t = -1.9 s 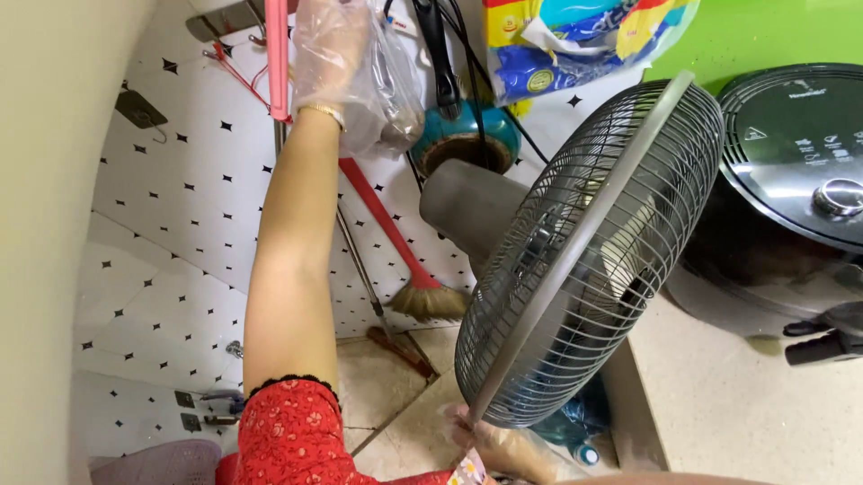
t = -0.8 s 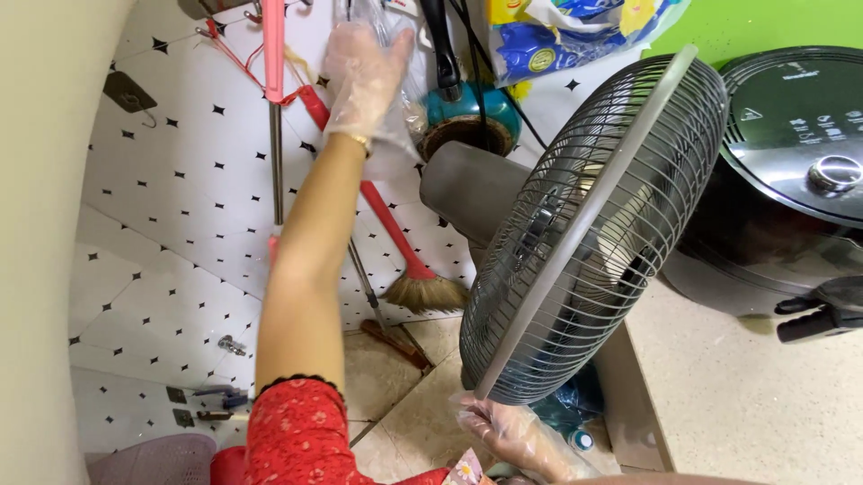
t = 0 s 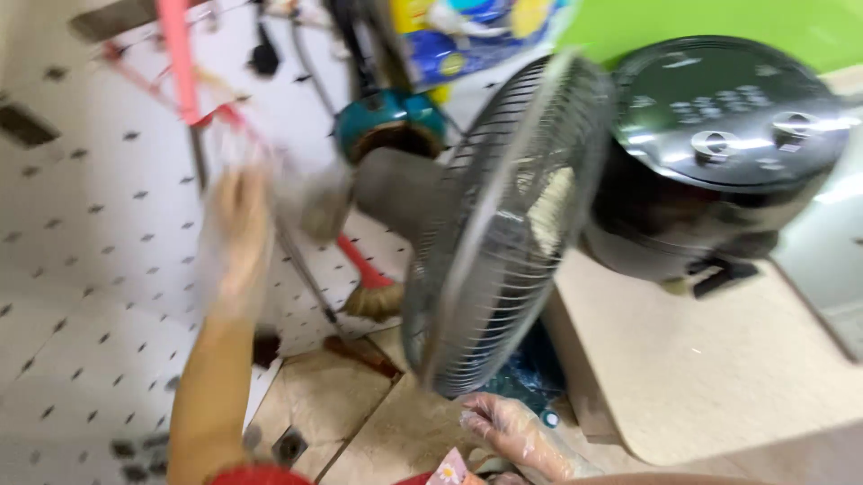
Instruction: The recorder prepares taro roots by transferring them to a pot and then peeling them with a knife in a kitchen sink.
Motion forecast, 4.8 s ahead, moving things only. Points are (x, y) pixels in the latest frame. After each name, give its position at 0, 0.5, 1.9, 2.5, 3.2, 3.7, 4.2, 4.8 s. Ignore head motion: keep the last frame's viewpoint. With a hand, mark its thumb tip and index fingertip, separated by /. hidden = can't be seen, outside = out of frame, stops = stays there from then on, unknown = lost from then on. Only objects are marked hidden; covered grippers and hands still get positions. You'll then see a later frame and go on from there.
clear plastic bag: (307, 199) hidden outside outside outside outside outside outside
right hand: (469, 420)/(465, 406) outside unknown

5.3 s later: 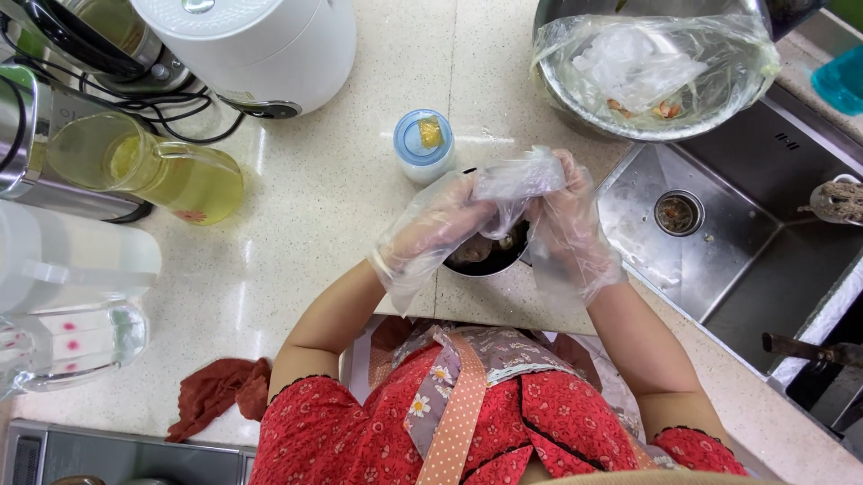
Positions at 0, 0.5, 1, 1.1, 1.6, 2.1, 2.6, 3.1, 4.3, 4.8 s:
clear plastic bag: (516, 182) (499, 173) (477, 163) (492, 167) (646, 67) (641, 73) stops
teal saucepan with black handle: (483, 236) (483, 236) (483, 236) (483, 236) (483, 236) (483, 236) (542, 207) (599, 187) (744, 225) (835, 238)
long dark knife: (813, 353) (813, 353) (813, 353) (813, 353) (813, 353) (813, 353) (813, 353) (832, 352) outside outside
pile of brown taro roots: (479, 247) (479, 247) (479, 247) (479, 247) (479, 247) (479, 247) (543, 207) (596, 188) (747, 225) (832, 238)
left hand: (508, 207)/(524, 189) (486, 172)/(497, 141) (498, 185)/(498, 140) (512, 196)/(507, 149) (440, 189)/(431, 159) (459, 256)/(449, 234) (515, 200)/(511, 186) (616, 276)/(594, 269) (707, 295)/(707, 308) (800, 316)/(791, 329)
right hand: (535, 168)/(535, 160) (504, 210)/(507, 194) (486, 227)/(496, 163) (502, 204)/(502, 173) (646, 90)/(650, 104) (643, 117)/(654, 81) (828, 310)/outside (831, 337)/outside outside outside

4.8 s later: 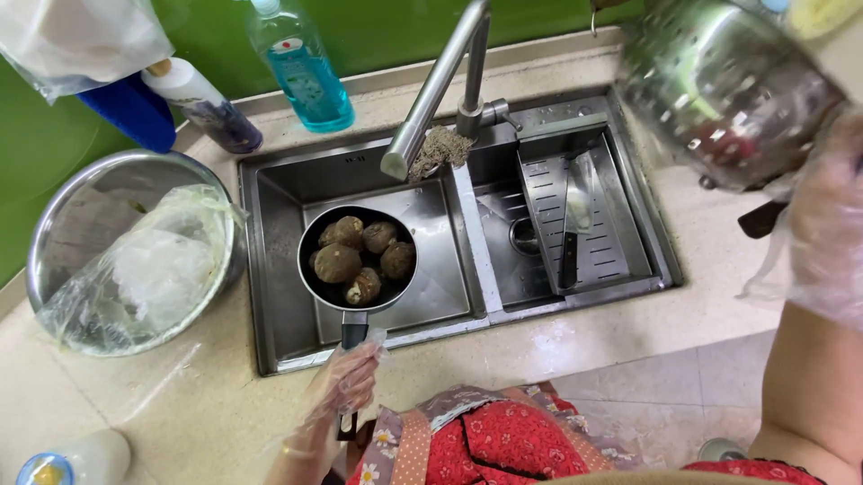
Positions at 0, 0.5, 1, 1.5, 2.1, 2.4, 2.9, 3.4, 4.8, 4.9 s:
teal saucepan with black handle: (357, 259) (422, 224) (517, 225) (380, 209) (410, 239) (405, 244) stops
long dark knife: (782, 213) (553, 338) (569, 330) (593, 290) (519, 126) (546, 126) (629, 216) (625, 259) (515, 248) (523, 251)
steel colander: (728, 92) (544, 243) (550, 241) (538, 242) stops
brown taro root: hidden hidden hidden (487, 248) (487, 248) (487, 248) (490, 246) (514, 238) (502, 250) (512, 255)
pile of brown taro roots: (359, 257) (427, 228) (559, 278) (550, 249) stops
left hand: (368, 347)/(372, 360) (413, 325)/(407, 335) (449, 282)/(447, 280) (392, 281)/(387, 288) (397, 278)/(386, 294) (409, 235)/(399, 217) (489, 254)/(490, 236) (509, 249)/(514, 210) (507, 267)/(503, 224) (517, 271)/(510, 228)
right hand: (840, 144)/(813, 162) (556, 328)/(552, 312) (575, 343)/(563, 311) (606, 283)/(589, 248) (503, 120)/(513, 115) (527, 113)/(534, 113) (596, 201)/(592, 178) (591, 245)/(606, 218) (524, 253)/(521, 241) (534, 242)/(528, 244)

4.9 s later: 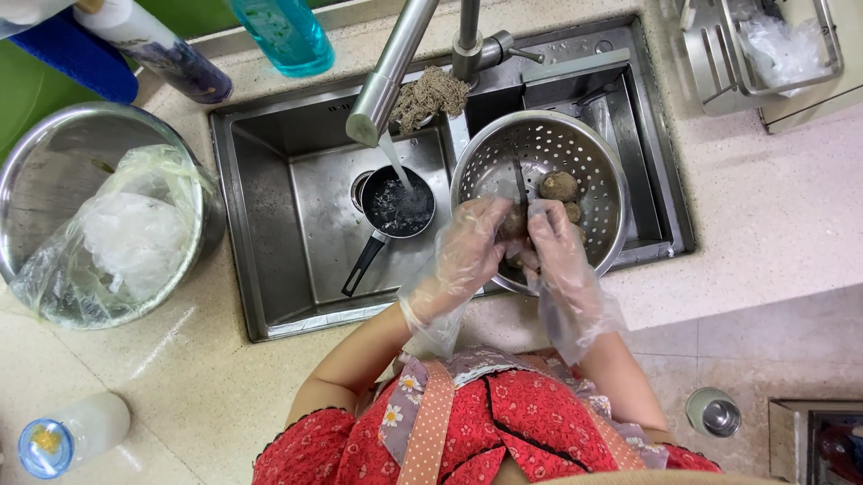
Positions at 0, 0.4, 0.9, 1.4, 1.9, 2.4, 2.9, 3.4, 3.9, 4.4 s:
long dark knife: (523, 213) (536, 221) (510, 247) (504, 221) (527, 239) (528, 223) (508, 235) (483, 254) (483, 244) (481, 247)
brown taro root: (508, 220) (490, 203) (500, 210) (471, 205) (494, 218) (497, 215) (477, 216) (476, 209) (472, 209) (471, 216)
left hand: (511, 244)/(504, 196) (504, 227)/(500, 190) (475, 199)/(491, 198) (489, 216)/(473, 185) (513, 240)/(500, 199) (472, 197)/(488, 184) (464, 184)/(484, 193) (459, 196)/(477, 193) (448, 196)/(466, 188) (451, 200)/(473, 199)
right hand: (531, 213)/(524, 213) (542, 217)/(528, 213) (508, 270)/(528, 211) (506, 244)/(513, 201) (536, 221)/(517, 212) (539, 223)/(539, 197) (529, 247)/(531, 228) (477, 277)/(498, 222) (486, 272)/(495, 218) (477, 271)/(492, 218)

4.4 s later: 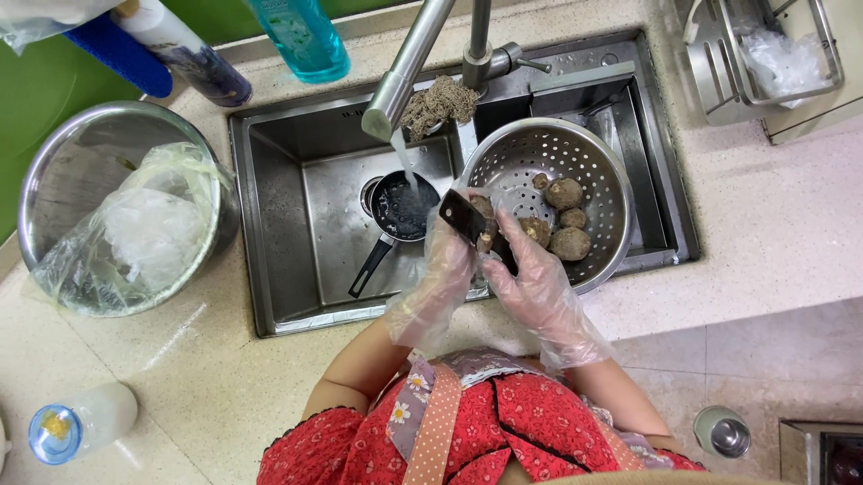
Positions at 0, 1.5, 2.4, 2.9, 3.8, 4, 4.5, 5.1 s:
long dark knife: (488, 238) (474, 238) (489, 228) (489, 218) (545, 235) (561, 235) (606, 206) (487, 231)
faucet lever handle: (533, 65) (533, 65) (533, 65) (533, 65) (537, 54) (543, 44) (527, 68) (527, 68)
brown taro root: (479, 216) (475, 206) (479, 217) (483, 232) (528, 93) (553, 86) (544, 119) (484, 201)
left hand: (459, 195)/(481, 196) (456, 176)/(485, 178) (464, 192)/(484, 197) (467, 200)/(494, 208) (552, 89)/(531, 66) (573, 78)/(574, 42) (558, 87)/(552, 93) (467, 178)/(486, 186)
right hand: (484, 262)/(499, 211) (478, 264)/(493, 210) (496, 253)/(504, 216) (501, 252)/(502, 217) (558, 206)/(539, 191) (570, 213)/(552, 190) (599, 187)/(571, 180) (488, 257)/(505, 202)

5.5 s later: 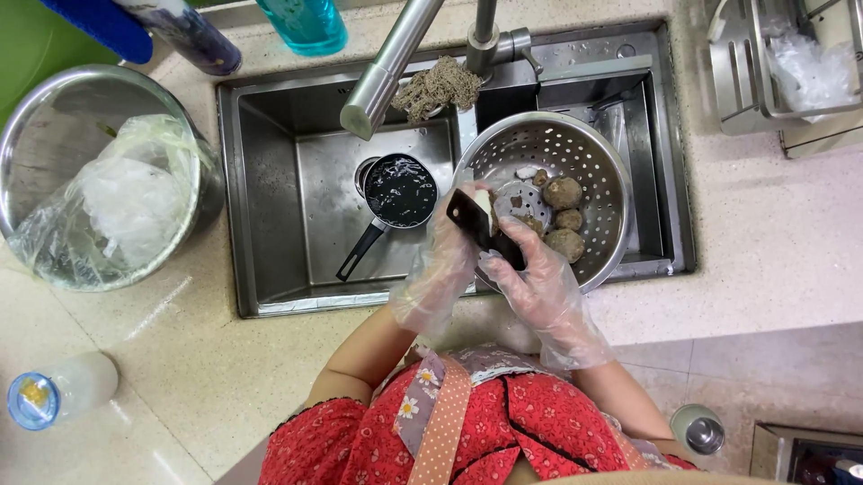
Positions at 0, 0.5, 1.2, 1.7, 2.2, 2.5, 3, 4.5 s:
long dark knife: (491, 234) (496, 227) (496, 211) (480, 240) (487, 232) stops
brown taro root: (481, 206) (486, 230) (490, 235) (476, 204) (478, 207) (484, 216) (482, 223) (482, 208)
left hand: (462, 188)/(478, 189) (486, 210)/(493, 205) (473, 199)/(501, 209) (461, 178)/(477, 184) (461, 188)/(479, 191) (463, 192)/(486, 196) (464, 202)/(485, 204) (462, 193)/(483, 192)
right hand: (491, 265)/(505, 222) (504, 258)/(503, 220) (505, 247)/(507, 218) (484, 266)/(501, 210) (488, 264)/(498, 219) (492, 259)/(501, 209) (493, 257)/(498, 209) (481, 258)/(498, 211)

